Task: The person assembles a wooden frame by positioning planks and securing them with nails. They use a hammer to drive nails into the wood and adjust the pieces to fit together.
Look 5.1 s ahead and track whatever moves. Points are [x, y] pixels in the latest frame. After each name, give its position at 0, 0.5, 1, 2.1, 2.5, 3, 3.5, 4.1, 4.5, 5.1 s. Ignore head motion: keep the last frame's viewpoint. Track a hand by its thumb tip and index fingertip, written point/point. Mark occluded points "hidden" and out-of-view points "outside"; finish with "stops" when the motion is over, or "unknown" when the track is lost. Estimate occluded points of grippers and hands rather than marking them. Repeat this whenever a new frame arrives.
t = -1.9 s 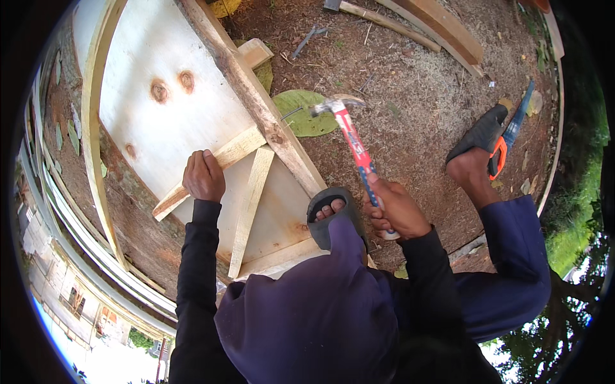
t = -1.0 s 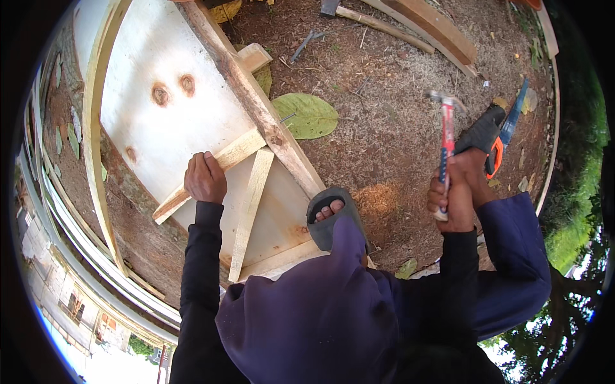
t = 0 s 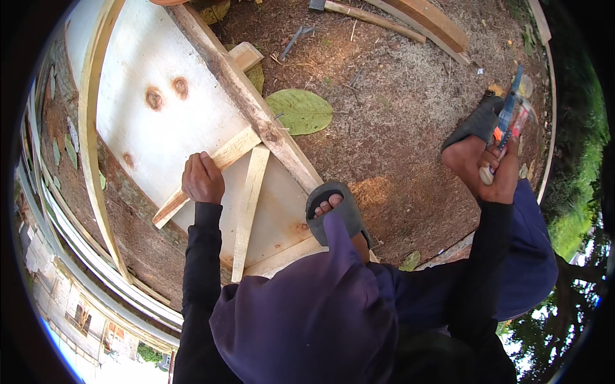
claw hammer with red and blue handle: [509, 136] [523, 159] [447, 139] [402, 127] [330, 127] [356, 79] [354, 79] [357, 74] [366, 73] [364, 71]
short pale wooden plank: [247, 210] [247, 210] [247, 210] [247, 210] [247, 210] [251, 217] [249, 227] [175, 296] [220, 254] [223, 241]
left hand: [203, 152]/[206, 163] [205, 149]/[207, 159] [205, 149]/[207, 160] [205, 150]/[208, 160] [210, 152]/[208, 157] [277, 187]/[257, 181] [273, 193]/[257, 190] [153, 290]/[153, 288] [192, 241]/[187, 253] [213, 223]/[193, 237]
right hand: [496, 139]/[486, 145] [489, 139]/[476, 142] [436, 150]/[425, 159] [396, 144]/[378, 167] [341, 150]/[351, 165] [382, 102]/[390, 89] [379, 97]/[385, 87] [378, 87]/[383, 76] [390, 92]/[393, 78] [390, 93]/[395, 81]

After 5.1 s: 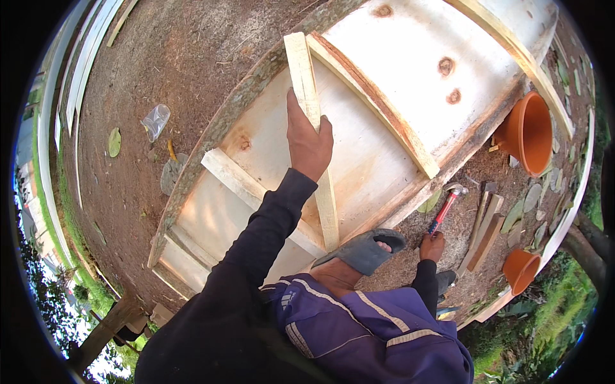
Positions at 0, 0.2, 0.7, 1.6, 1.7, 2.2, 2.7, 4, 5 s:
short pale wooden plank: [314, 139] [316, 140] [317, 147] [319, 141] [327, 141] stops
left hand: [323, 118]/[292, 87] [322, 122]/[291, 95] [324, 121]/[294, 95] [328, 123]/[300, 97] [332, 122]/[304, 97] [332, 121]/[302, 98] [327, 69]/[288, 52] [324, 19]/[310, 34] [309, 16]/[291, 30]
right hand: [427, 234]/[434, 234] [428, 233]/[436, 234] [434, 152]/[450, 143] [373, 111]/[387, 94] [376, 110]/[390, 93] [375, 113]/[385, 99] [375, 111]/[388, 93] [444, 186]/[431, 183] [432, 218]/[442, 219]

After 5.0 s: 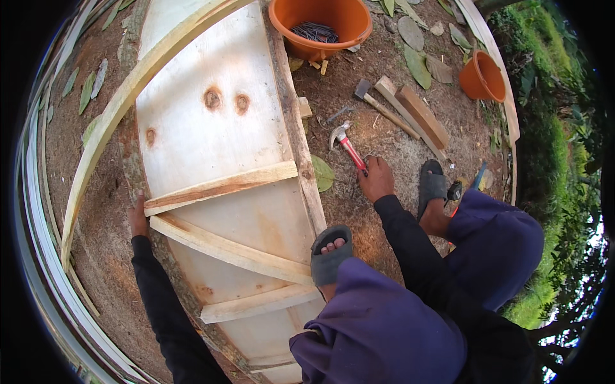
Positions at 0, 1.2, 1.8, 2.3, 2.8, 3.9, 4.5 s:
claw hammer with red and blue handle: [355, 157] [355, 157] [354, 162] [366, 158] [311, 154] [403, 74] [393, 67]
left hand: [140, 191]/[148, 204] [139, 193]/[139, 199] [149, 186]/[144, 193] [153, 186]/[146, 194] [157, 189]/[146, 193] [167, 125]/[157, 118] [313, 37]/[313, 38]
right hand: [361, 169]/[368, 158] [374, 148]/[371, 143] [355, 180]/[368, 167] [378, 177]/[381, 176] [355, 175]/[368, 172] [404, 113]/[406, 119] [387, 95]/[387, 103]

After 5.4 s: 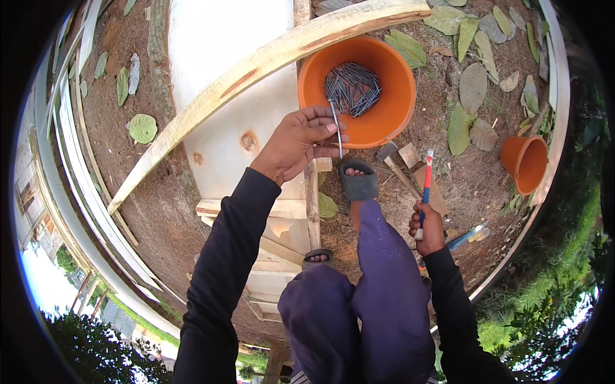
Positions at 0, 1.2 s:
claw hammer with red and blue handle: [427, 187] [364, 237]
long steel nail: [336, 129] [336, 108]
left hand: [332, 125]/[337, 118] [334, 106]/[337, 103]
right hand: [419, 201]/[417, 206] [351, 266]/[352, 273]

